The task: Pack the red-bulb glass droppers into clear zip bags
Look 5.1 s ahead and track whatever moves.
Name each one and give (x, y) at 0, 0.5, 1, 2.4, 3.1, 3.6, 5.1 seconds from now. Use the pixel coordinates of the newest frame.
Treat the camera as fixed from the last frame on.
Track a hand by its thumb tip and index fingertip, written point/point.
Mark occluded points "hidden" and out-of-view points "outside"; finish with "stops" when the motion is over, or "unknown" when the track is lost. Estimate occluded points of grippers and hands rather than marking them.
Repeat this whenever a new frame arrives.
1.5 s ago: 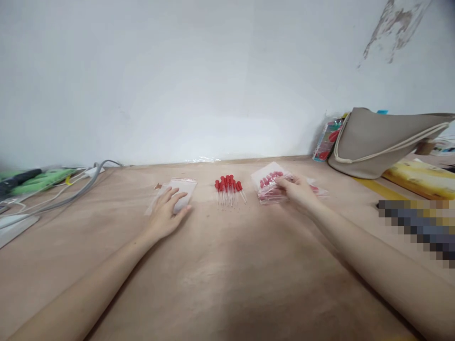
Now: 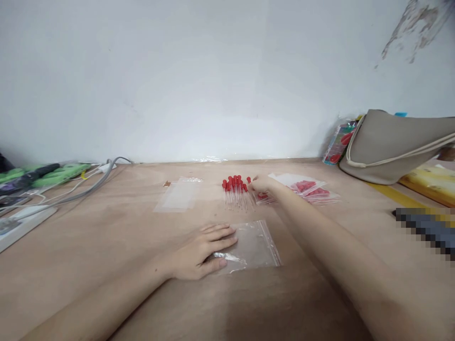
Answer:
clear zip bag: (247, 246) (247, 246) (248, 245) hidden (246, 241) (249, 234) (251, 233)
red-bulb glass dropper: (251, 189) (285, 211) (285, 214) (288, 212) (265, 232) (254, 241) (253, 244)
right hand: (246, 186)/(245, 184) (281, 205)/(290, 190) (280, 208)/(288, 194) (293, 203)/(298, 203) (275, 237)/(272, 231) (272, 237)/(263, 243) (254, 187)/(249, 186)

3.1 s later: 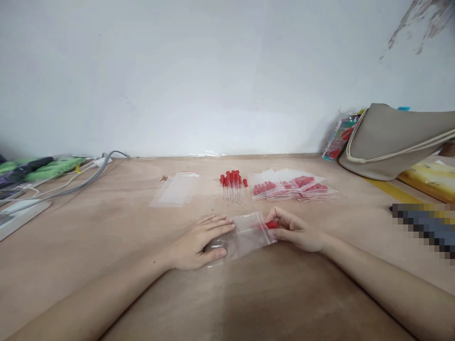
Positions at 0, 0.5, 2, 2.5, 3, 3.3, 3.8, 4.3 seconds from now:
clear zip bag: (242, 236) (246, 229) stops
red-bulb glass dropper: (262, 227) (251, 235) (250, 239) stops
red-bulb glass dropper: hidden hidden (253, 189) (290, 203) (264, 223) (251, 227) (249, 234) (249, 234)
left hand: (226, 254)/(238, 228) (226, 250)/(233, 230) (224, 243)/(235, 235) stops
right hand: (272, 232)/(270, 226) (269, 232)/(259, 237) (252, 182)/(247, 181) (287, 199)/(295, 184) (277, 223)/(274, 219) (265, 232)/(262, 230) (270, 204)/(269, 210) (247, 183)/(249, 185)

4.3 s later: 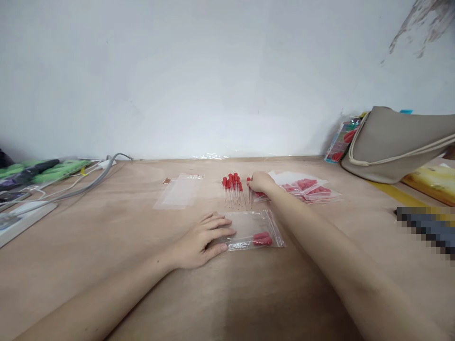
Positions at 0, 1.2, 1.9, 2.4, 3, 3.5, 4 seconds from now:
red-bulb glass dropper: (250, 189) (257, 224) (249, 229) stops
red-bulb glass dropper: hidden (243, 188) (243, 188) (243, 188) (247, 188) (267, 173) (289, 204)
right hand: (249, 185)/(251, 187) (269, 222)/(266, 220) (266, 216)/(270, 223) (248, 183)/(250, 187) (242, 187)/(247, 188) (266, 172)/(263, 166) (290, 198)/(300, 195)

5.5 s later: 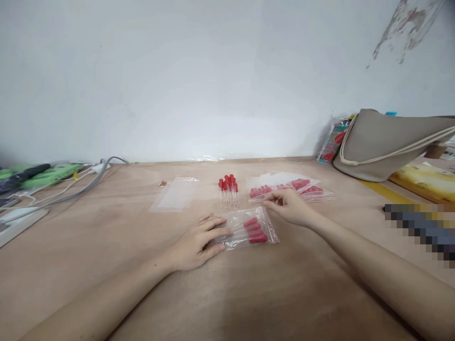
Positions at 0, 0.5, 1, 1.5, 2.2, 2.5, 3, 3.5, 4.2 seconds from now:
clear zip bag: (245, 228) (245, 229) (246, 229) (246, 228) (246, 227) (246, 227) (246, 227) (247, 227) (274, 187)
red-bulb glass dropper: hidden (233, 185) (246, 176) (288, 202) (261, 219) (252, 221) (247, 224) (244, 226) hidden
left hand: (223, 246)/(233, 233) (223, 246)/(229, 237) (224, 246)/(233, 235) (223, 244)/(227, 238) (222, 245)/(231, 230) (223, 245)/(231, 228) (223, 245)/(232, 229) (223, 245)/(232, 228) (201, 208)/(200, 196)
right hand: (266, 204)/(264, 208) (228, 179)/(231, 177) (242, 168)/(243, 168) (297, 188)/(304, 191) (272, 210)/(274, 209) (263, 215)/(268, 211) (263, 208)/(264, 211) (259, 212)/(266, 214) (285, 182)/(286, 180)

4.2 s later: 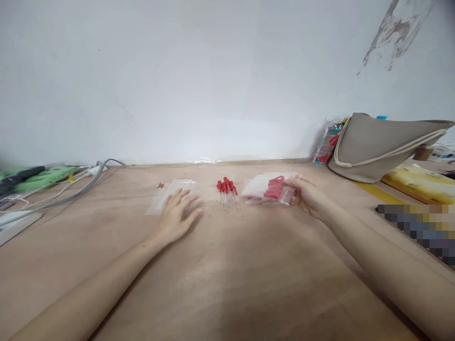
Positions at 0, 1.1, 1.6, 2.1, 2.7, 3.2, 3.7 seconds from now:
clear zip bag: (171, 194) (178, 190) (230, 243) (236, 239) stops
red-bulb glass dropper: hidden (236, 196) (237, 196) (246, 191) (272, 209) (258, 227) (253, 230)
left hand: (198, 210)/(197, 198) (172, 194)/(177, 192) (206, 252)/(221, 234) (221, 256)/(232, 232) (224, 251)/(231, 224) unknown
right hand: (281, 184)/(282, 182) (243, 196)/(240, 193) (234, 196)/(234, 196) (240, 191)/(239, 186) (271, 206)/(279, 199) (272, 233)/(271, 226) (265, 235)/(263, 228)

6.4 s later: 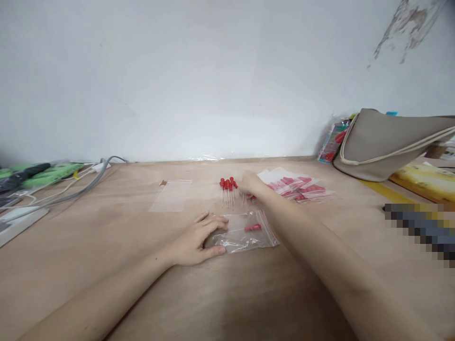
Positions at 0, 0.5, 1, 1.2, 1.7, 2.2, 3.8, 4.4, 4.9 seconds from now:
red-bulb glass dropper: (245, 188) (260, 184) (286, 201) (281, 204) (263, 222) (256, 229) (244, 230) hidden hidden
red-bulb glass dropper: hidden (253, 186) (244, 184) (244, 184) (244, 184) (244, 184) hidden (274, 209) (261, 222)
right hand: (236, 187)/(239, 189) (260, 181)/(261, 173) (285, 194)/(290, 183) (283, 197)/(290, 189) (273, 209)/(276, 206) (265, 230)/(270, 228) unknown

